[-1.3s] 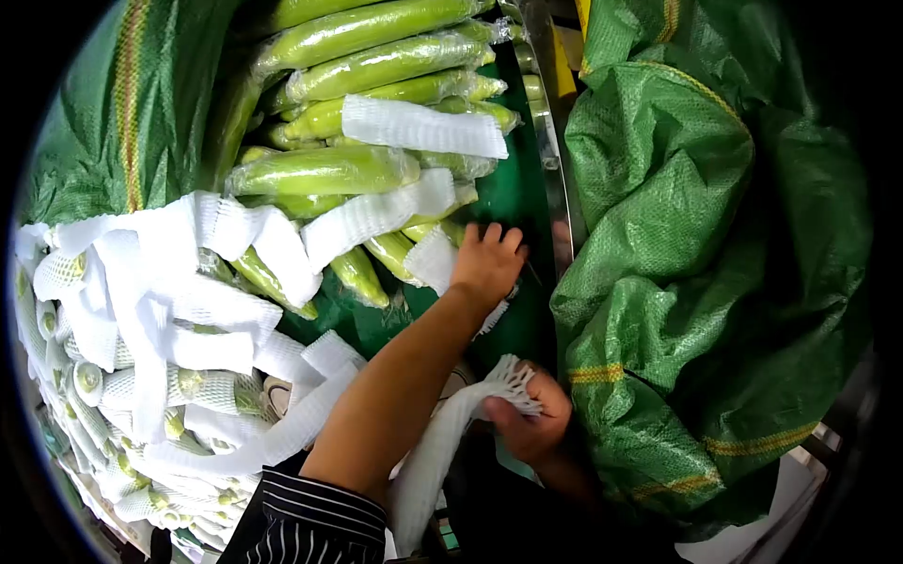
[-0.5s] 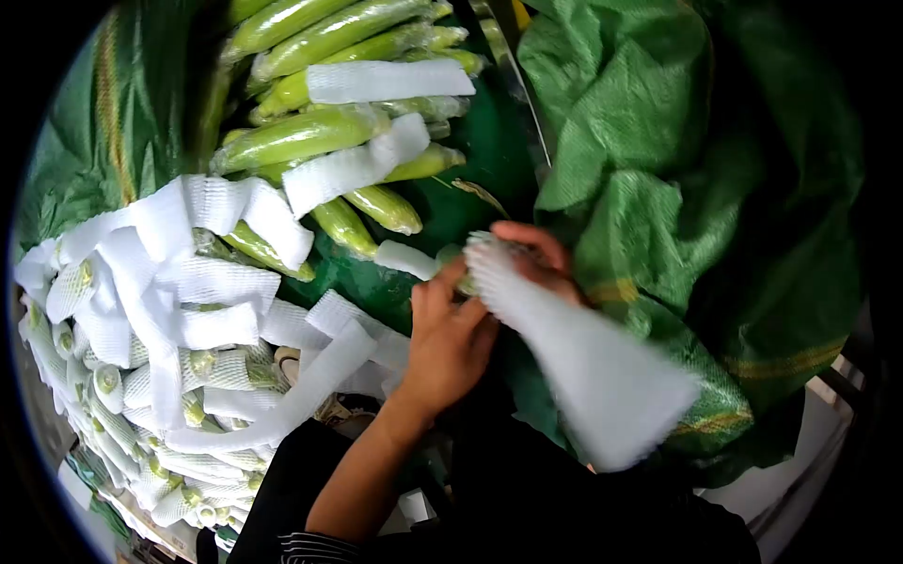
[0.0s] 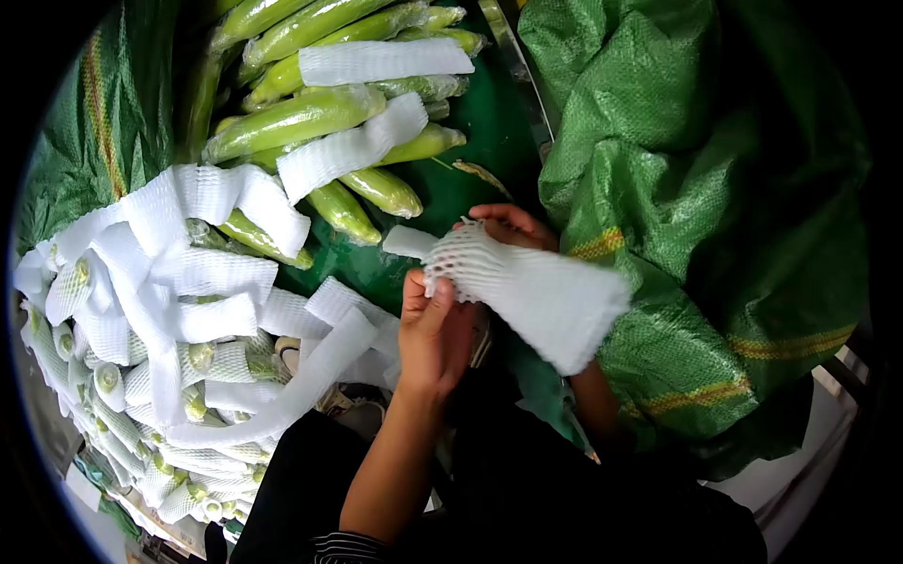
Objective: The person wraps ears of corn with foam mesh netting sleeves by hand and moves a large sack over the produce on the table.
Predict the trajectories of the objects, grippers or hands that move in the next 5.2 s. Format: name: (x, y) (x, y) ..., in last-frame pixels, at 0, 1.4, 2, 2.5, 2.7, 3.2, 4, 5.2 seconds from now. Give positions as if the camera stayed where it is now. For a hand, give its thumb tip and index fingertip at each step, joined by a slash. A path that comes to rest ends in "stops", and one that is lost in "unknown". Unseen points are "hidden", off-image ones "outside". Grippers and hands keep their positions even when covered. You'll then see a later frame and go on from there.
white foam mesh sleeve: hidden (391, 350) (378, 396) (351, 288) (414, 308) (481, 291) (454, 368) hidden
plastic-wrapped ear of corn: (341, 211) (341, 211) (341, 211) (353, 217) (353, 240) (419, 313) (409, 327) hidden
left hand: (446, 281)/(442, 276) (362, 291)/(334, 265) (309, 288)/(359, 311) (346, 185)/(316, 179) (391, 271)/(366, 250) (447, 336)/(418, 297) (398, 352)/(394, 336) (327, 355)/(296, 324)
right hand: (484, 221)/(469, 212) (372, 305)/(356, 261) (372, 340)/(390, 313) (437, 270)/(446, 273) (469, 266)/(464, 240) (470, 277)/(419, 251) (425, 291)/(404, 277) (345, 376)/(324, 351)

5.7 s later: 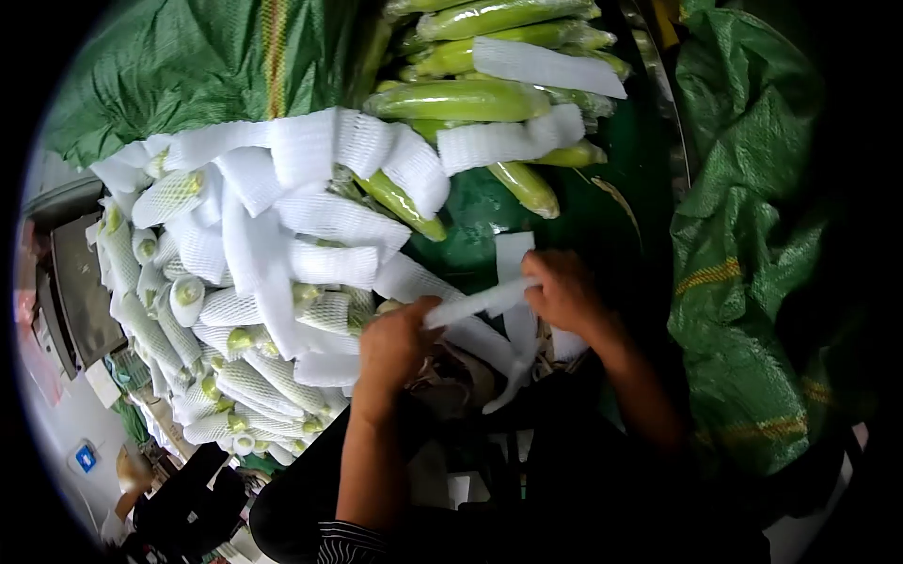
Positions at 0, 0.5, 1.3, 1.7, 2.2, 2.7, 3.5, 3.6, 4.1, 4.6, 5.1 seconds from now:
white foam mesh sleeve: (480, 303) (538, 276) (510, 355) (526, 329) (549, 323) (648, 265) (599, 370) (598, 368) (568, 311) (216, 356) (90, 330)
plastic-wrapped ear of corn: (525, 188) (525, 188) (525, 188) (525, 188) (534, 182) (572, 297) (571, 310) (570, 312) (575, 322) (211, 357) (90, 330)
white foam mesh sleeve: hidden hidden (505, 426) (498, 393) (480, 208) (513, 212) stops
left hand: (437, 328)/(428, 302) (451, 343)/(419, 260) (513, 281)/(497, 270) (512, 209)/(529, 238) (541, 233)/(563, 220) (576, 324)/(592, 281) (534, 309)/(542, 302) (537, 312)/(545, 307) (534, 288)/(535, 291) (301, 336)/(297, 281) (512, 311)/(487, 280)
right hand: (535, 282)/(535, 270) (546, 299)/(550, 260) (518, 290)/(531, 277) (542, 298)/(553, 263) (608, 281)/(620, 243) (622, 265)/(595, 255) (588, 277)/(582, 273) (590, 281)/(586, 276) (578, 262)/(573, 259) (536, 239)/(536, 222) (515, 298)/(507, 288)

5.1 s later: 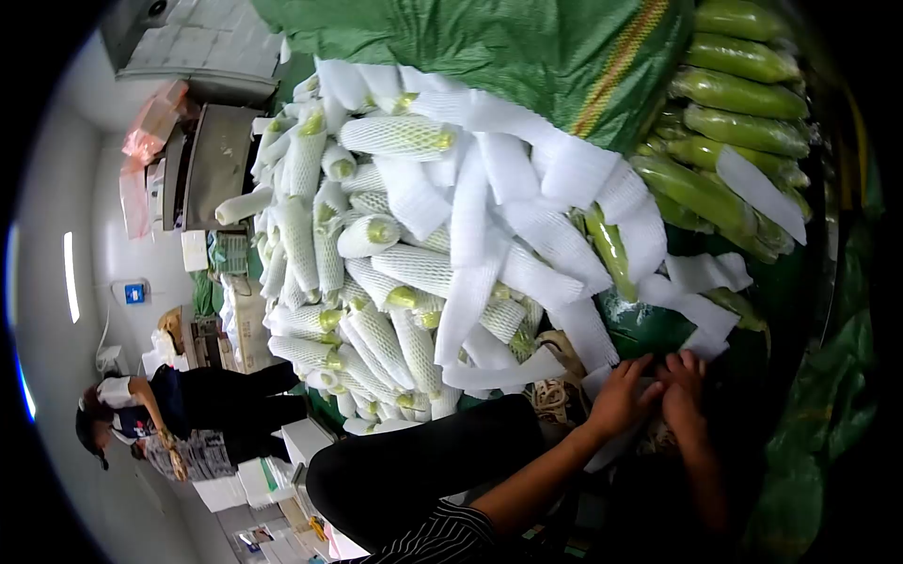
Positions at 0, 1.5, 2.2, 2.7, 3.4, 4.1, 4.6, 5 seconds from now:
white foam mesh sleeve: (689, 306) (792, 391) (720, 389) (325, 209) hidden hidden hidden hidden
plastic-wrapped ear of corn: (734, 307) (708, 396) (733, 390) (324, 209) hidden hidden hidden hidden
white foam mesh sleeve: (701, 347) (701, 347) (701, 347) (701, 347) (685, 347) (623, 425) (682, 443) (735, 459)
plastic-wrapped ear of corn: hidden hidden hidden hidden hidden hidden (643, 264) (718, 371)
left hand: (658, 389)/(651, 354) (710, 417)/(716, 408) (700, 389)/(700, 342) (456, 280)/(454, 252) (644, 377)/(645, 346) (671, 351)/(674, 339) (670, 330)/(685, 323) (720, 418)/(739, 397)
right hand: (663, 379)/(661, 368) (748, 373)/(747, 360) (715, 366)/(714, 350) (639, 380)/(654, 329) (665, 393)/(668, 374) (686, 404)/(695, 390) (699, 438)/(717, 400) (763, 392)/(765, 369)

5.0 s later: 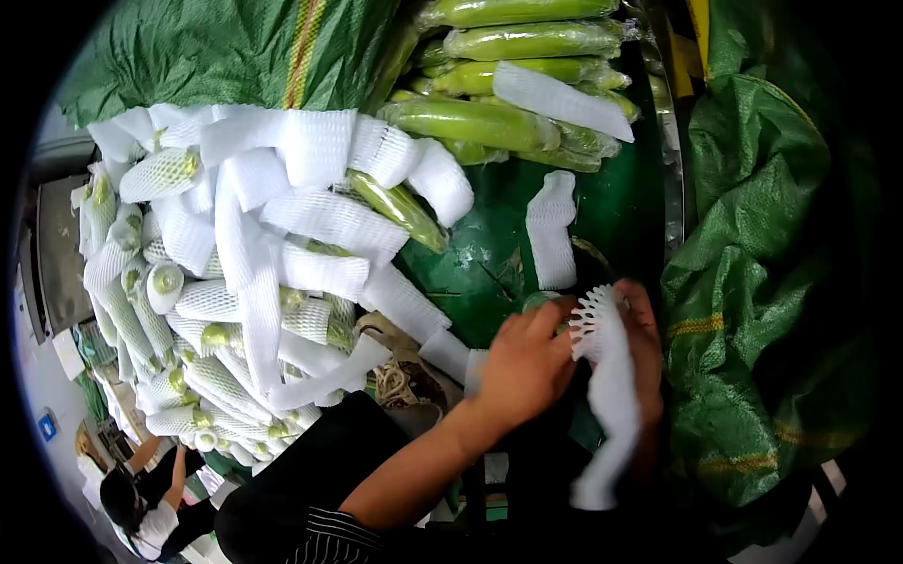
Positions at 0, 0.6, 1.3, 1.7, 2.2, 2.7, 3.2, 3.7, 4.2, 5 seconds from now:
white foam mesh sleeve: (610, 395) (576, 283) (333, 230) stops
plastic-wrapped ear of corn: (547, 307) (586, 278) (333, 230) stops
white foam mesh sleeve: (552, 230) (552, 230) (558, 206) (567, 294) (577, 337) (579, 367) (582, 426) (600, 303) (465, 291) (125, 207)
plastic-wrapped ear of corn: (398, 210) (398, 210) (398, 210) (421, 210) (562, 283) (565, 299) (538, 319) (541, 317) (464, 291) (125, 207)
left hand: (572, 356)/(586, 328) (524, 335)/(509, 282) (427, 279)/(413, 253) (455, 250)/(462, 241) (556, 282)/(547, 254) (555, 315)/(542, 282) (522, 338)/(526, 306) (494, 331)/(512, 302) (488, 348)/(437, 292) (500, 349)/(499, 315)
right hand: (616, 314)/(611, 287) (566, 302)/(569, 286) (547, 242)/(570, 202) (562, 282)/(575, 250) (567, 312)/(571, 265) (553, 324)/(552, 260) (563, 327)/(562, 301) (554, 293)/(543, 276) (489, 295)/(474, 289) (520, 317)/(524, 311)

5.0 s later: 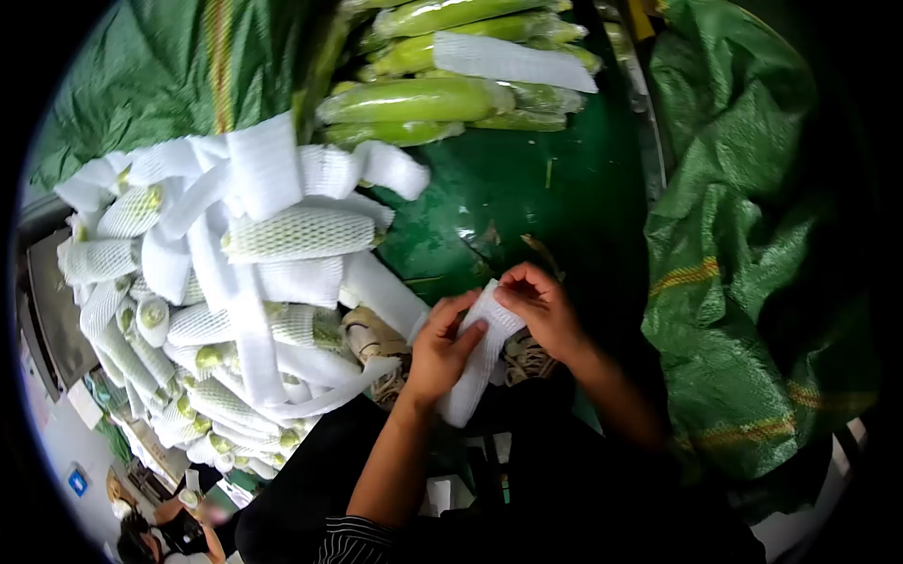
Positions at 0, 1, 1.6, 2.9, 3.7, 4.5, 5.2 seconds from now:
white foam mesh sleeve: (477, 350) (468, 313) (568, 365) (106, 308) stops
plastic-wrapped ear of corn: hidden (333, 102) (532, 255) (106, 308) stops
white foam mesh sleeve: hidden (463, 353) (463, 353) (463, 353) (462, 336) (525, 311) (594, 261)
plastic-wrapped ear of corn: (415, 102) (415, 102) (415, 102) (537, 175) (535, 221) (535, 221) (524, 235)
left hand: (483, 330)/(478, 295) (378, 131)/(395, 79) (542, 316)/(563, 290) (432, 295)/(425, 271) (431, 334)/(438, 307) (502, 303)/(482, 255) (488, 186)/(472, 190)
right hand: (497, 294)/(501, 288) (533, 290)/(530, 243) (598, 296)/(569, 236) (558, 228)/(580, 178) (478, 342)/(478, 308) (522, 311)/(518, 240) (569, 263)/(568, 248)

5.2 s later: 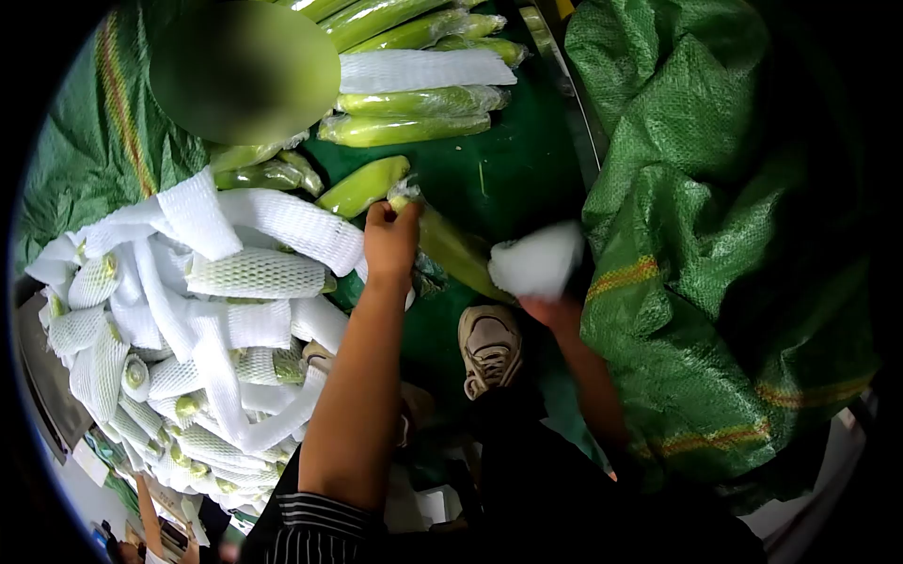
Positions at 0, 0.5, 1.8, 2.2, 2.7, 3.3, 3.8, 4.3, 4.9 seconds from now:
white foam mesh sleeve: (538, 262) (577, 469) hidden hidden hidden hidden hidden hidden hidden
plastic-wrapped ear of corn: (451, 251) (440, 334) hidden hidden hidden hidden hidden hidden hidden
white foam mesh sleeve: (293, 226) (293, 226) (293, 226) (314, 202) (491, 285) (292, 378) (336, 301) (436, 369) (370, 282)
plastic-wrapped ear of corn: (363, 186) (363, 186) (363, 186) (363, 186) (363, 186) (363, 186) (361, 203) (361, 252) (389, 279)
white foam mesh sleeve: (319, 324) (319, 324) (319, 324) (319, 324) (341, 326) (305, 292) (336, 302) stops
left hand: (415, 202)/(402, 208) (464, 355)/(475, 323) (75, 345)/(85, 318) (333, 335)/(313, 292) (362, 367)/(363, 336) (352, 309)/(348, 295) (312, 253)/(323, 195) (366, 298)/(376, 277) (347, 289)/(358, 273)
right hand: (514, 268)/(511, 252) (515, 364)/(497, 265) (373, 318)/(372, 280) (413, 240)/(375, 204) (503, 274)/(478, 243) (363, 313)/(357, 275) (416, 278)/(444, 272) (410, 281)/(403, 233) (396, 235)/(390, 227)

